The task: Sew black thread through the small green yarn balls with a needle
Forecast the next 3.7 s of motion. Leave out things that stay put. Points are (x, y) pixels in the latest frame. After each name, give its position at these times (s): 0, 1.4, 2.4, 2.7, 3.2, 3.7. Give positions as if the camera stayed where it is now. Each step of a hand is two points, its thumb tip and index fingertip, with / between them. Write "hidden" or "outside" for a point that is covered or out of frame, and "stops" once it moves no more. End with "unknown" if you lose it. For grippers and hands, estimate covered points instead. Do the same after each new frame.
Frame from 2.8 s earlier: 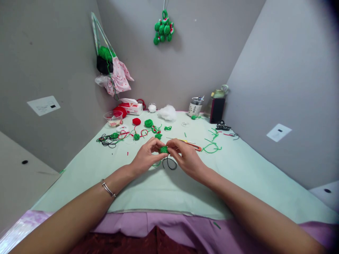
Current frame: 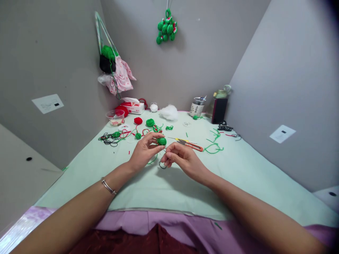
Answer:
left hand: (165, 147)/(164, 137) (166, 147)/(159, 140) (166, 146)/(159, 142) stops
right hand: (166, 153)/(168, 157) (169, 150)/(169, 154) (169, 151)/(166, 151) (168, 150)/(169, 152) stops

